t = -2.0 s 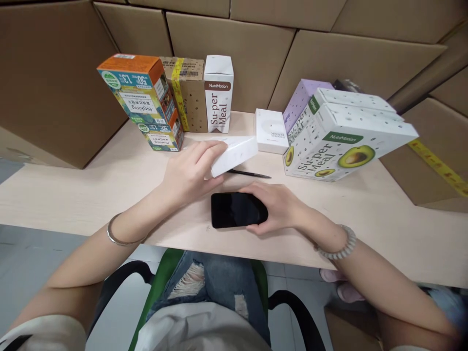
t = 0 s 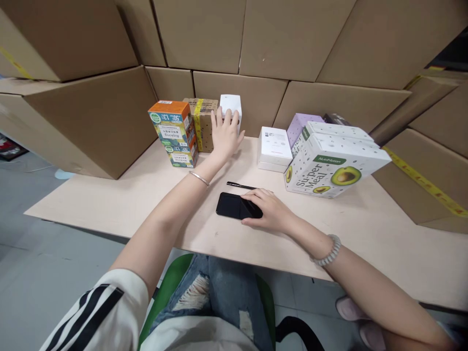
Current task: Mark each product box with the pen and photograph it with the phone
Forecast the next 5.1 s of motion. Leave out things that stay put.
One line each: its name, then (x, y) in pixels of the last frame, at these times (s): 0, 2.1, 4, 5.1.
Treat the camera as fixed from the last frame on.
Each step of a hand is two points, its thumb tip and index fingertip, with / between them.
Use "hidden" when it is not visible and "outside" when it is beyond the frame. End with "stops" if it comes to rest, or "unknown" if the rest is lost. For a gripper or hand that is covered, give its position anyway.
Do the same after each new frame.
white chocolate Super Meal box: (230, 115) (257, 169) (248, 167) (224, 158)
left hand: (245, 132)/(239, 111) (230, 190)/(230, 163) (235, 194)/(226, 147) (220, 176)/(203, 133)

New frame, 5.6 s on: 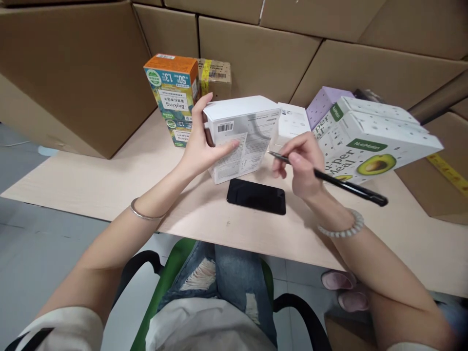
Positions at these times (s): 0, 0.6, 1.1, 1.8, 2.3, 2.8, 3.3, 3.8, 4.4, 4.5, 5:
white chocolate Super Meal box: (241, 137) (236, 133) (238, 137) (245, 133) (247, 133) (250, 133) (251, 132) (248, 133) stops
black smartphone: (256, 197) (256, 197) (256, 197) (256, 197) (256, 198) (271, 194) (290, 184) (292, 182) (269, 190) (261, 196) (251, 204)
black pen: (329, 179) (277, 155) (295, 178) (260, 179) stops
left hand: (236, 152)/(212, 96) (236, 149)/(216, 101) (237, 153)/(214, 95) (238, 156)/(213, 100) (241, 157)/(212, 100) (246, 161)/(215, 102) (250, 160)/(216, 102) (248, 158)/(214, 102) (246, 159)/(214, 104) (243, 157)/(217, 105) (237, 140)/(230, 116)
right hand: (283, 151)/(286, 155) (226, 135)/(231, 142) (235, 147)/(242, 152) (284, 179)/(279, 179) (261, 215)/(254, 187) (265, 210)/(282, 175) (265, 215)/(315, 171) (268, 210)/(311, 168) (263, 212)/(287, 174) (262, 215)/(267, 179) (261, 220)/(254, 195)

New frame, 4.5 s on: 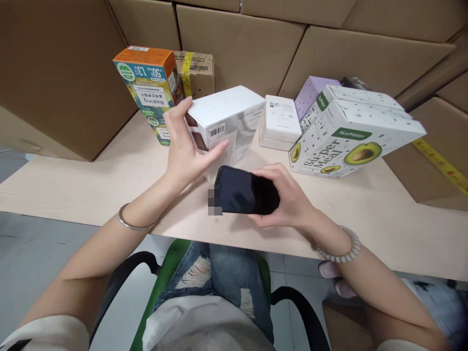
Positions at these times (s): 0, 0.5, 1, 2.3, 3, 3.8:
white chocolate Super Meal box: (226, 125) (229, 128) (278, 80) (289, 96) (284, 98) (284, 98)
black smartphone: (246, 192) (241, 201) (234, 192) stops
left hand: (226, 153)/(194, 100) (219, 135)/(212, 111) (251, 129)/(258, 58) (275, 118)/(285, 96) (221, 133)/(228, 111) (186, 115)/(177, 87)
right hand: (248, 211)/(249, 174) (251, 216)/(242, 191) (252, 215)/(243, 191) (251, 215)/(242, 189) (244, 204)/(240, 183) (235, 200)/(229, 182)

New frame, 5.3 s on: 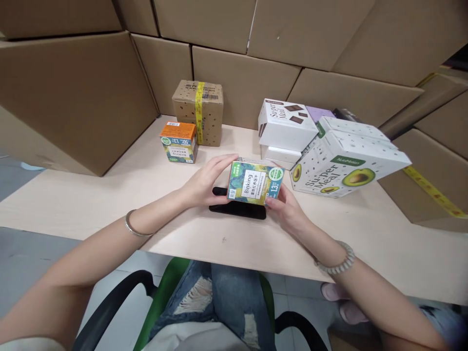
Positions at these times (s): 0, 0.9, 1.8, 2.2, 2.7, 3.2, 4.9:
black pen: (220, 191) hidden (262, 192) (269, 182) (312, 208) (288, 209) (328, 238)
orange and teal Bioking box: (255, 183) (247, 174) (242, 177) (242, 176) (243, 175) (251, 179) (258, 189)
left hand: (231, 195)/(238, 155) (236, 183)/(236, 157) (236, 190)/(227, 152) (237, 190)/(227, 152) (236, 188)/(226, 152) (241, 201)/(231, 163) (246, 202)/(251, 189)
right hand: (261, 197)/(261, 178) (261, 201)/(236, 203) (267, 192)/(266, 190) (271, 188)/(272, 190) (283, 181)/(278, 179) (255, 207)/(265, 174) (269, 199)/(273, 204)

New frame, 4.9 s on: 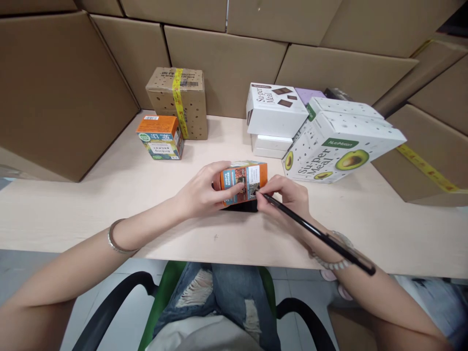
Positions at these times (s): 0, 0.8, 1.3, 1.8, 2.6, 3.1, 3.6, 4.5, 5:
black smartphone: (241, 206) (241, 206) (241, 206) (226, 199) (230, 207) (269, 176) (267, 179) (266, 176) (236, 205)
black pen: (316, 233) (244, 189) (246, 184) (250, 183) stops
orange and teal Bioking box: (243, 182) (217, 159) (217, 160) (221, 157) (220, 157) (224, 162) stops
left hand: (235, 197)/(238, 183) (217, 178)/(204, 138) (219, 177)/(208, 147) (220, 180)/(211, 148) (218, 177)/(210, 143) (217, 178)/(215, 145) (217, 178)/(217, 146) (216, 178)/(216, 145) (216, 178)/(213, 140)
right hand: (258, 192)/(262, 197) (267, 190)/(263, 192) (268, 187)/(262, 185) (234, 211)/(236, 185) (239, 218)/(237, 191) (258, 202)/(286, 161) (257, 204)/(283, 162) (253, 201)/(283, 163) (240, 222)/(239, 190)

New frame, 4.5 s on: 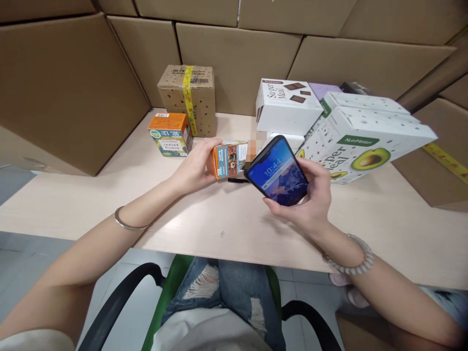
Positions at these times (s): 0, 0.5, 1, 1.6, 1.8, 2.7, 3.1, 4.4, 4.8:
black smartphone: (276, 173) (243, 202) (239, 209) (241, 212) stops
black pen: (238, 180) (238, 180) (238, 180) (238, 180) (238, 180) (247, 184) (282, 190) (318, 217) (320, 217)
orange and teal Bioking box: (231, 161) (231, 159) (245, 148) (287, 153) stops
orange and teal Bioking box: (170, 135) (170, 135) (170, 135) (170, 135) (170, 135) (169, 130) (205, 140) (249, 181) (248, 181)
left hand: (224, 175)/(225, 142) (224, 175)/(221, 136) (247, 167)/(248, 132) (288, 156)/(294, 139) (294, 156)/(300, 139) (189, 140)/(154, 111) (209, 161)/(202, 130) (248, 200)/(259, 192) (249, 200)/(258, 192)
right hand: (261, 199)/(294, 160) (247, 219)/(246, 187) (243, 224)/(238, 196) (242, 226)/(237, 196) (242, 228)/(236, 195) (259, 186)/(257, 179) (268, 182)/(277, 183) (266, 189)/(270, 194) (267, 188)/(271, 191)

